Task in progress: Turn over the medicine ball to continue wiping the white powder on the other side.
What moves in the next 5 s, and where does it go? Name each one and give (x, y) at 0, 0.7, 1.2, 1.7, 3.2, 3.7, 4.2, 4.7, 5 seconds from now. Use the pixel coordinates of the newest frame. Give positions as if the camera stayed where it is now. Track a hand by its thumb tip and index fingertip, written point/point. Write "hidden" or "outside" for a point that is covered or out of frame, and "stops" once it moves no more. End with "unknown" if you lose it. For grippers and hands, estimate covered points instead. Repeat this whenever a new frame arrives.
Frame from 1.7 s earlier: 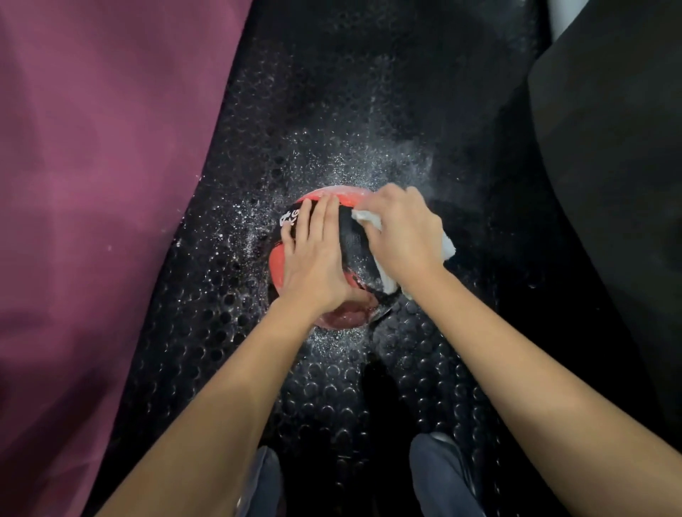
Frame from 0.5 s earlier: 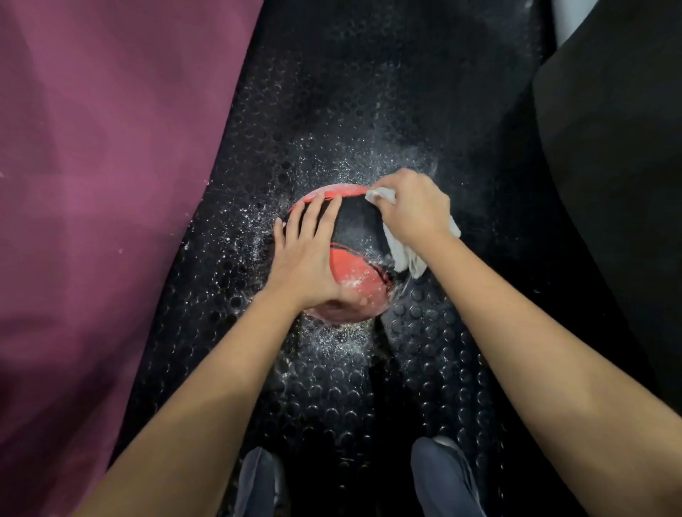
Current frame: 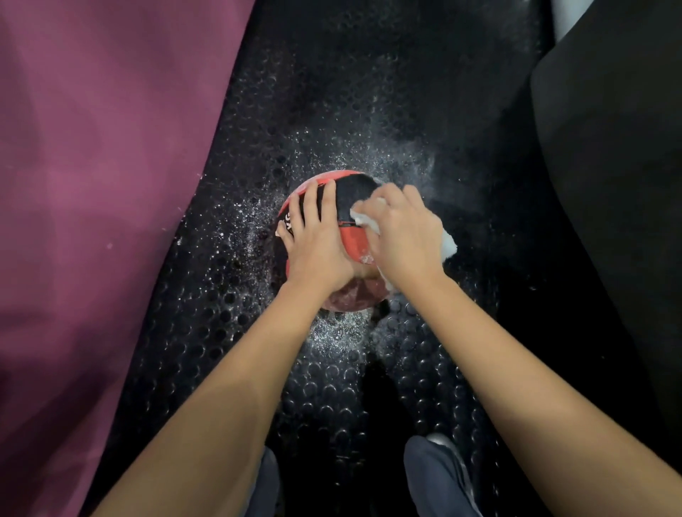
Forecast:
red and black medicine ball: (344, 241) (343, 243) (346, 244) (344, 246) (343, 259) (340, 264) (340, 266) (337, 264) (336, 260)
white cloth: (389, 229) (388, 238) (404, 241) (396, 256) (385, 267) (395, 261) (393, 248) (392, 253) (390, 247)
left hand: (375, 267)/(324, 178) (374, 265)/(322, 182) (390, 274)/(329, 184) (384, 272)/(329, 186) (344, 211)/(340, 191) (337, 230)/(336, 204) (335, 236)/(333, 210) (331, 227)/(331, 204) (337, 230)/(332, 201)
right hand: (373, 223)/(359, 216) (369, 235)/(361, 232) (390, 215)/(379, 210) (381, 240)/(371, 231) (362, 218)/(353, 213) (376, 217)/(370, 212) (357, 232)/(349, 225) (375, 220)/(368, 215) (369, 220)/(359, 214)

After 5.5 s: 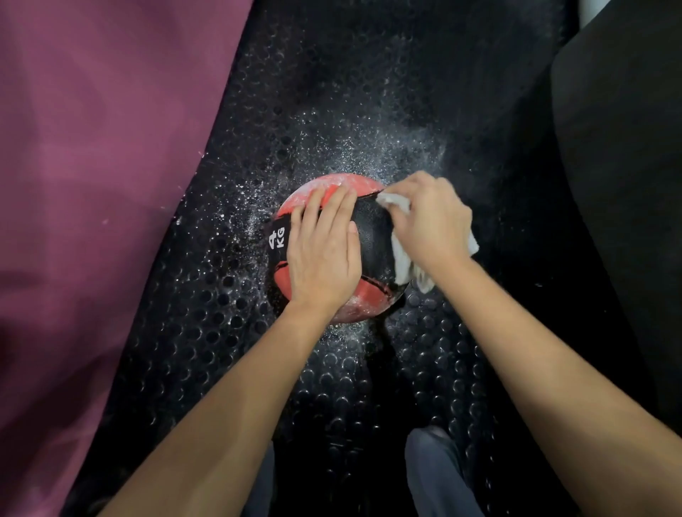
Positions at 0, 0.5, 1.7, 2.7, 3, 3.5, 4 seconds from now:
red and black medicine ball: (342, 248) (340, 248) (332, 235) (342, 240) stops
white cloth: (406, 245) (394, 244) (381, 245) (401, 240) (398, 240) (407, 235) (395, 263)
left hand: (347, 219)/(344, 189) (349, 217)/(346, 191) (324, 199)/(328, 174) (356, 211)/(356, 184) (353, 212)/(353, 183) (358, 215)/(356, 184) (350, 214)/(349, 185)
right hand: (392, 195)/(381, 192) (370, 202)/(363, 196) (369, 225)/(353, 221) (384, 187)/(374, 187) (381, 191)/(368, 191) (388, 177)/(378, 178) (380, 211)/(369, 209)

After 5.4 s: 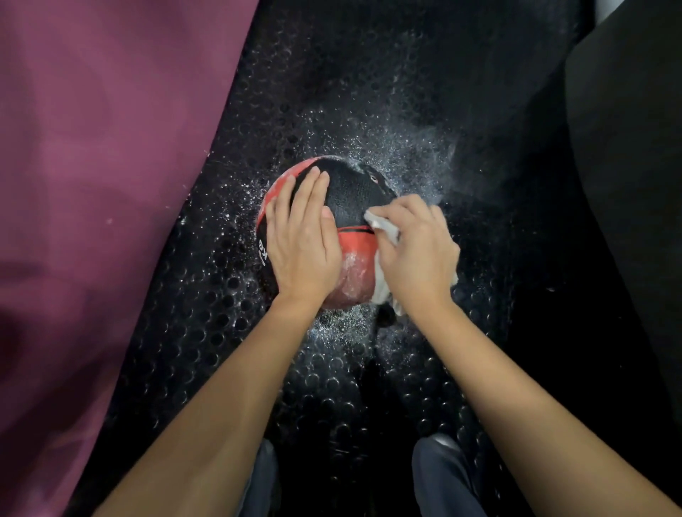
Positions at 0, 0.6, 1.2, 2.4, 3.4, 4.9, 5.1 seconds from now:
red and black medicine ball: (332, 232) (331, 235) (330, 240) (336, 244) (343, 250) (331, 241) (333, 242)
white cloth: (388, 261) (383, 256) (377, 262) (402, 266) (405, 268) (392, 261) (392, 266)
left hand: (320, 206)/(319, 172) (322, 215)/(324, 181) (317, 222)/(323, 189) (345, 197)/(342, 174) (358, 217)/(357, 192) (337, 204)/(340, 180) (341, 209)/(343, 182)
right hand: (376, 224)/(368, 213) (368, 222)/(358, 214) (359, 226)/(358, 213) (381, 229)/(380, 225) (390, 206)/(385, 206) (383, 203)/(375, 202) (387, 203)/(382, 204)

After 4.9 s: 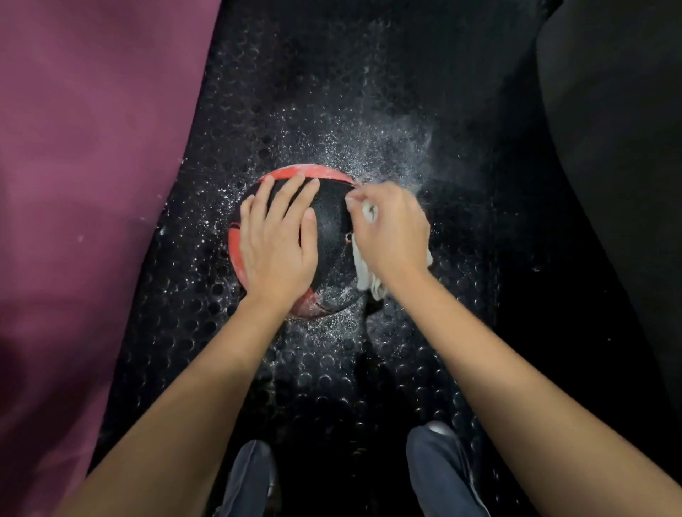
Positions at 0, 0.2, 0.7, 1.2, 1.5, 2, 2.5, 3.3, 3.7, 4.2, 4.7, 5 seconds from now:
red and black medicine ball: (305, 241) (307, 242) (305, 241) (306, 246) (304, 249) (303, 247) (307, 238) (303, 239) (307, 241) (310, 238) (320, 240) (323, 240)
white cloth: (368, 256) (369, 261) (354, 268) (381, 251) (380, 254) (363, 253) (362, 233) (348, 238) (341, 249) (346, 235) (365, 239) (369, 237)
left hand: (306, 204)/(309, 179) (310, 208)/(312, 180) (307, 207)/(307, 181) (307, 219)/(310, 190) (306, 227)/(308, 197) (303, 225)/(304, 195) (296, 297)/(311, 175) (328, 294)/(292, 171) (327, 297)/(293, 172) (328, 286)/(292, 171) (342, 279)/(311, 177) (343, 280)/(313, 178)
right hand: (353, 199)/(346, 199) (357, 199)/(353, 200) (328, 211)/(325, 214) (363, 182)/(357, 183) (364, 186)/(357, 186) (340, 188)/(335, 189) (337, 188)/(331, 179) (340, 199)/(317, 187) (334, 236)/(315, 236) (342, 202)/(315, 185) (364, 229)/(339, 214) (370, 222)/(346, 210)

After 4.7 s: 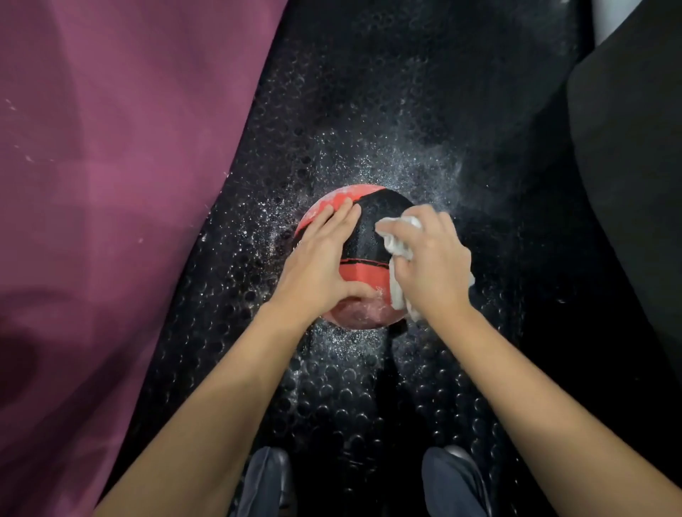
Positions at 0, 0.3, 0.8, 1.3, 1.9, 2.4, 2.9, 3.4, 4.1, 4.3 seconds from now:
red and black medicine ball: (360, 257) (363, 257) (361, 260) (364, 260) (366, 260) (366, 260) (363, 260) (348, 259) (345, 257) (342, 257)
white cloth: (403, 259) (407, 258) (389, 265) (381, 271) (408, 257) (402, 256) (433, 262) (389, 262) (384, 266) (370, 267)
left hand: (378, 295)/(356, 199) (379, 296)/(358, 200) (372, 299)/(356, 206) (373, 290)/(327, 214) (390, 299)/(332, 215) (395, 302)/(337, 216) (386, 301)/(324, 218) (352, 299)/(319, 207) (350, 297)/(315, 208) (347, 297)/(313, 209)
right hand: (402, 250)/(381, 234) (409, 244)/(387, 232) (378, 261)/(364, 256) (371, 266)/(358, 261) (394, 215)/(373, 202) (385, 216)/(364, 204) (425, 211)/(412, 214) (386, 236)/(364, 223) (389, 257)/(366, 238) (368, 269)/(346, 254)

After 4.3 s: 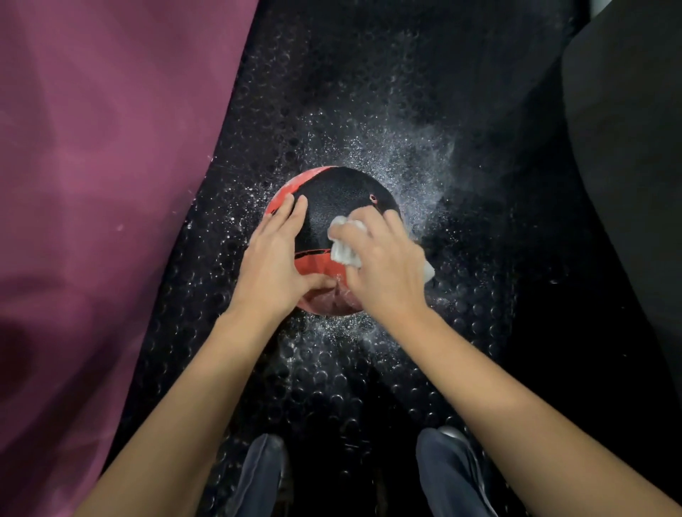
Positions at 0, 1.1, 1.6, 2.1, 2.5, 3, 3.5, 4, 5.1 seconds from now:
red and black medicine ball: (331, 241) (330, 247) (333, 261) (332, 262) (332, 265) (330, 264) (331, 264) (334, 263) (339, 265)
white cloth: (360, 250) (377, 257) (380, 272) (378, 259) (393, 254) (380, 251) (375, 265) (398, 262) (420, 282)
left hand: (337, 281)/(300, 190) (335, 206)/(317, 179) (327, 233)/(327, 205) (333, 234)/(331, 206) (334, 240)/(331, 210) (332, 239)/(327, 207) (330, 238)/(327, 208) (337, 234)/(334, 204) (310, 221)/(292, 218)
right hand: (359, 252)/(335, 237) (375, 208)/(353, 196) (379, 236)/(354, 225) (368, 224)/(347, 215) (383, 202)/(364, 199) (367, 198)/(350, 204) (362, 213)/(343, 213) (389, 207)/(375, 204) (420, 236)/(408, 251)

